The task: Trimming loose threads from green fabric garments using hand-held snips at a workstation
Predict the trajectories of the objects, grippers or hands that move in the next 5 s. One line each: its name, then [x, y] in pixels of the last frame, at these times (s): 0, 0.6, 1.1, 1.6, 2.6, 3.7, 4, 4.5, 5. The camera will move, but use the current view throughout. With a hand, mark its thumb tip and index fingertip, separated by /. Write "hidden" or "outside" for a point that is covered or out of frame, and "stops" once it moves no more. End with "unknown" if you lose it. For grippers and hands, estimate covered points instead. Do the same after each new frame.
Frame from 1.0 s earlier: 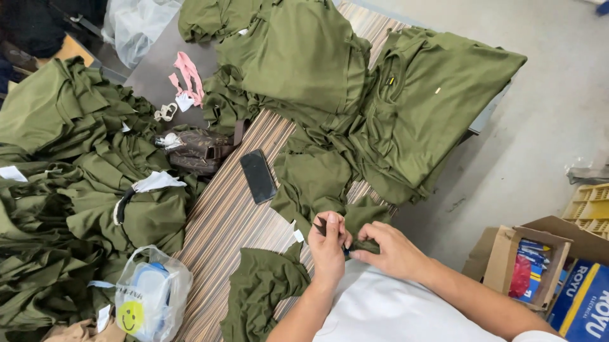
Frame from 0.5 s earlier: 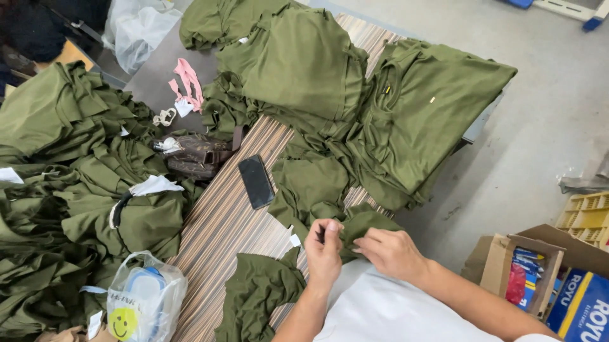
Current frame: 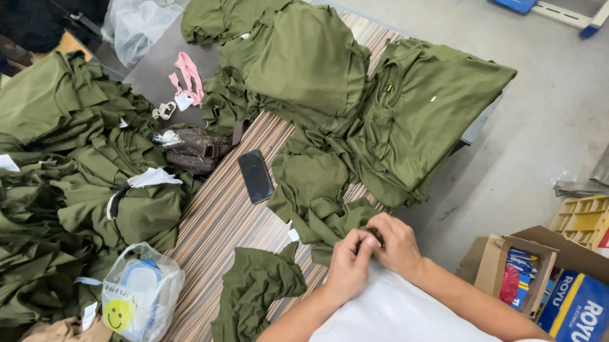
small black thread snips: [356, 249] [345, 248] [322, 240] [314, 240] [307, 238] [331, 249] [309, 255] [332, 249] [308, 263]
left hand: [372, 240]/[375, 245] [359, 235]/[362, 238] [334, 227]/[340, 235] [326, 226]/[333, 232] [318, 224]/[324, 227] [345, 245]/[343, 252] [322, 248]/[318, 252] [353, 238]/[336, 242] [311, 247]/[314, 242]
right hand: [367, 237]/[370, 229] [371, 249]/[374, 248] [364, 262]/[363, 256] [351, 262]/[343, 256] [349, 255]/[356, 256] [349, 253]/[350, 248] [375, 235]/[388, 241] [361, 217]/[362, 188] [369, 220]/[369, 215]

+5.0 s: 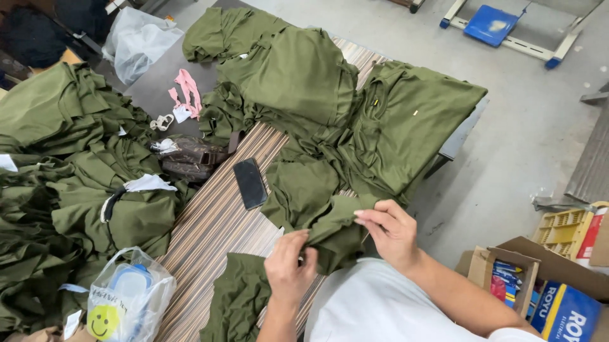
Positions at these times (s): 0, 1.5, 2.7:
olive green garment: [322, 217] [316, 225] [313, 230]
small black thread snips: [302, 257] [322, 253] [307, 253]
left hand: [305, 243]/[308, 237] [338, 249]/[334, 241] [320, 246]/[310, 231]
right hand: [360, 217]/[360, 212] [357, 236]/[358, 235] [341, 248]/[344, 251]

